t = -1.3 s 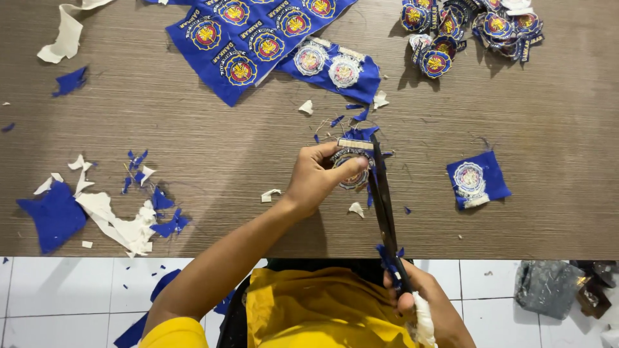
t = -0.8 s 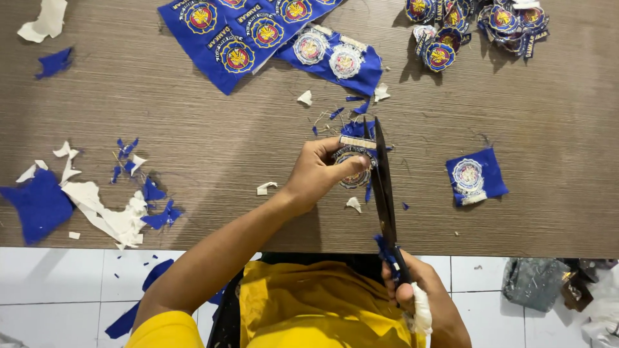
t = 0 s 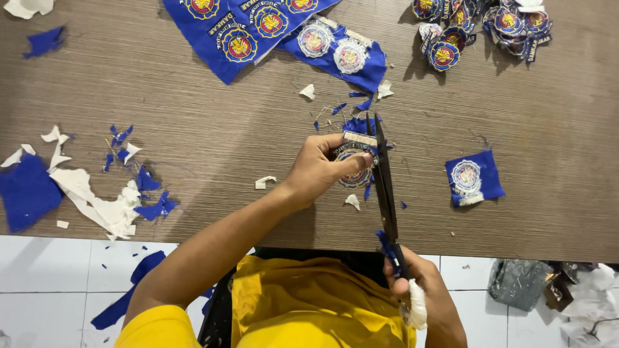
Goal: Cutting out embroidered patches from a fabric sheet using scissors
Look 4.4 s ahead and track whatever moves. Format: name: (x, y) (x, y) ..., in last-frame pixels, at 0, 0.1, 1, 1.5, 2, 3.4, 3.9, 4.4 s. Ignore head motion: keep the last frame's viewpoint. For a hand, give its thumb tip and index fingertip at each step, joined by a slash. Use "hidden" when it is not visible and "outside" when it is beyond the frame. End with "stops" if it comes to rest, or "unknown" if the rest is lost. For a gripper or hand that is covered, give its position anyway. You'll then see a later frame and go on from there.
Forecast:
round embroidered patch with text tab: (355, 161) (355, 162) (353, 162) (356, 169) (354, 172) (354, 166) (356, 161) (339, 137)
left hand: (371, 159)/(373, 153) (371, 159)/(372, 154) (370, 168)/(365, 156) (370, 164)/(367, 162) (369, 166)/(362, 166) (367, 162)/(351, 126) (364, 156)/(355, 130) (357, 138)/(352, 130)
right hand: (387, 267)/(388, 273) (387, 269)/(388, 273) (403, 279)/(401, 275) (408, 283)/(397, 274) (411, 285)/(398, 274) (402, 278)/(402, 272) (395, 271)/(399, 270) (401, 283)/(399, 282)

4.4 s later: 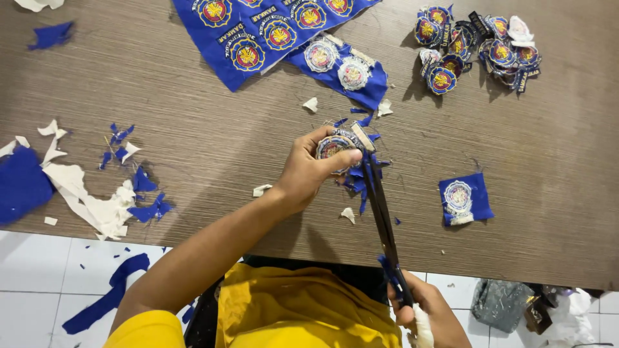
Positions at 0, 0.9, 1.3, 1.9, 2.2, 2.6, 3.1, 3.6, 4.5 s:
large black scissors: (385, 237) (385, 226) (385, 222) (385, 222) (384, 222) (387, 224) (397, 229) (403, 232) (394, 219)
round embroidered patch with text tab: (339, 152) (342, 157) (342, 158) (341, 158) (342, 158) (342, 159) (347, 160) (350, 165) (351, 184)
left hand: (358, 154)/(353, 146) (364, 173)/(353, 140) (365, 173)/(349, 140) (366, 172)/(348, 141) (363, 175)/(349, 140) (360, 177)/(350, 141) (363, 166)/(352, 155) (354, 152)/(355, 142) (359, 159)/(359, 134)
right hand: (391, 299)/(389, 298) (389, 294)/(387, 281) (388, 288)/(385, 276) (390, 286)/(382, 271) (386, 281)/(391, 284) (386, 286)/(394, 282) (400, 288)/(400, 283) (423, 297)/(394, 276) (394, 276)/(389, 271)

